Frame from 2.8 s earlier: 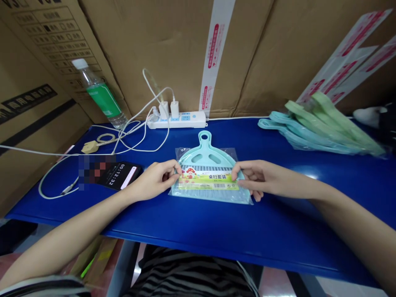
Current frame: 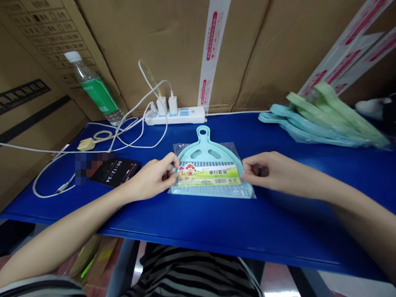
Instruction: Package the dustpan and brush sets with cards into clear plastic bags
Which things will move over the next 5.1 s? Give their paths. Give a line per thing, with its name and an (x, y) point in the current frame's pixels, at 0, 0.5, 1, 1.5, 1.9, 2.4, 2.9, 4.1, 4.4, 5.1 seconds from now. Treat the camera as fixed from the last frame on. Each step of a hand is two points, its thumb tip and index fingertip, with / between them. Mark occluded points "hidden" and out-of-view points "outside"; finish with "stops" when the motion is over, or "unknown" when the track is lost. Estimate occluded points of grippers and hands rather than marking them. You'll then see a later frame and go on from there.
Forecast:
left hand: (177, 174)/(176, 173) (176, 176)/(175, 174) (177, 175)/(174, 175) (178, 174)/(177, 174) (176, 176)/(177, 174) (177, 175)/(177, 176) (184, 180)/(200, 179) (168, 173)/(177, 180) (178, 175)/(175, 180) (177, 176)/(176, 178)
right hand: (233, 180)/(259, 180) (242, 181)/(256, 178) (242, 178)/(257, 176) (238, 177)/(256, 178) (242, 179)/(255, 178) (243, 178)/(255, 178) (225, 182)/(216, 183) (239, 179)/(254, 192) unknown

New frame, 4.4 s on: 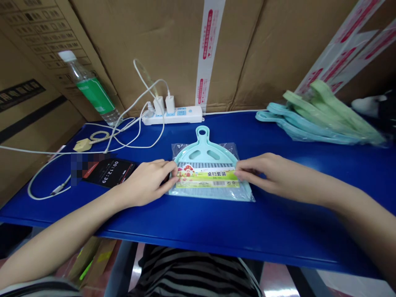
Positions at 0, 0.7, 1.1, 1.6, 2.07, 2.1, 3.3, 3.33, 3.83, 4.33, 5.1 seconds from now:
left hand: (174, 175)/(172, 180) (174, 177)/(172, 179) (173, 178)/(171, 179) (173, 177)/(171, 178) (172, 176)/(171, 177) (172, 175)/(171, 176) (172, 179)/(172, 177) (172, 179)/(172, 177) (176, 175)/(175, 177) (179, 187)/(195, 182) (162, 177)/(175, 182)

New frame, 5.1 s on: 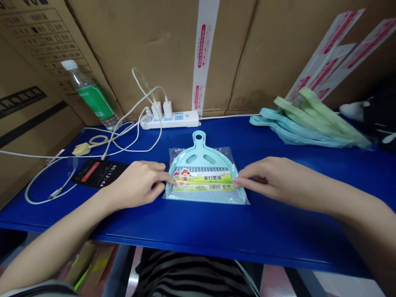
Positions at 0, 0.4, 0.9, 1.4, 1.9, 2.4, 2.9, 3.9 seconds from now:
left hand: (159, 180)/(172, 185) (163, 180)/(171, 187) (172, 178)/(173, 178) (172, 176)/(168, 178) (171, 176)/(171, 178) (172, 176)/(172, 179) (172, 176)/(172, 179) (167, 176)/(178, 183)

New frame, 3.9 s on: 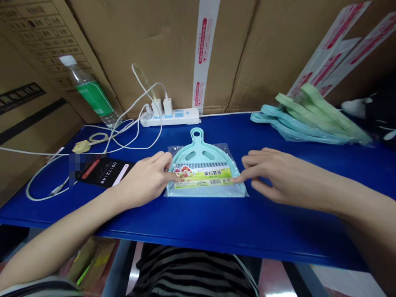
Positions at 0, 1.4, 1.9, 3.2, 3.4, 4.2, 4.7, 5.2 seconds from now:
bagged light blue dustpan set with card: (202, 167) (201, 168) (206, 167) (187, 147) (186, 146) (184, 147) (177, 145) (175, 145)
pile of bagged green and blue dustpan sets: (311, 120) (311, 120) (311, 120) (313, 120) (324, 119) (321, 117) (282, 125) (254, 135)
left hand: (166, 173)/(178, 180) (167, 179)/(163, 181) (183, 191)/(174, 199) (174, 166)/(172, 167) (172, 166)/(171, 166) (170, 165)/(168, 164) (158, 163)/(162, 161) (147, 163)/(157, 158)
right hand: (248, 176)/(235, 186) (233, 176)/(234, 176) (237, 152)/(229, 151) (275, 128)/(283, 100) (280, 128)/(284, 107) (273, 121)/(280, 111) (250, 136)/(249, 120) (232, 151)/(227, 130)

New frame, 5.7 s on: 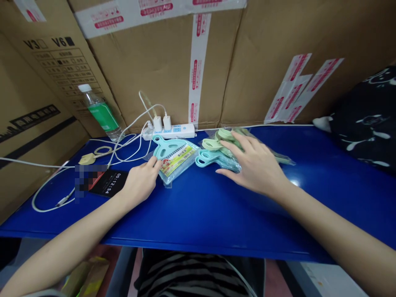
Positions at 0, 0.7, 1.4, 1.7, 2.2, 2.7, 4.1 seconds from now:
left hand: (148, 171)/(157, 168) (163, 175)/(165, 178) (180, 196)/(167, 195) (170, 180)/(167, 185) (172, 177)/(174, 174) (166, 172)/(173, 171) (158, 177)/(162, 180)
right hand: (215, 167)/(219, 143) (231, 158)/(222, 164) (215, 180)/(217, 192) (216, 181)/(218, 193) (206, 187)/(213, 193) (192, 181)/(182, 170) (181, 154)/(177, 153)

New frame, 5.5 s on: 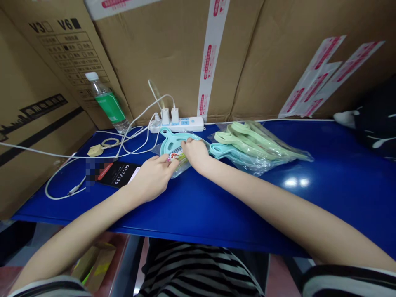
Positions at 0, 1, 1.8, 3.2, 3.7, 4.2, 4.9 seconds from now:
left hand: (165, 169)/(174, 165) (188, 190)/(190, 192) (185, 196)/(198, 193) stops
right hand: (190, 145)/(185, 147) (206, 187)/(204, 191) (213, 184)/(224, 191) (216, 184)/(226, 192) (214, 189)/(228, 198) (215, 187)/(229, 197) (216, 186)/(232, 197)

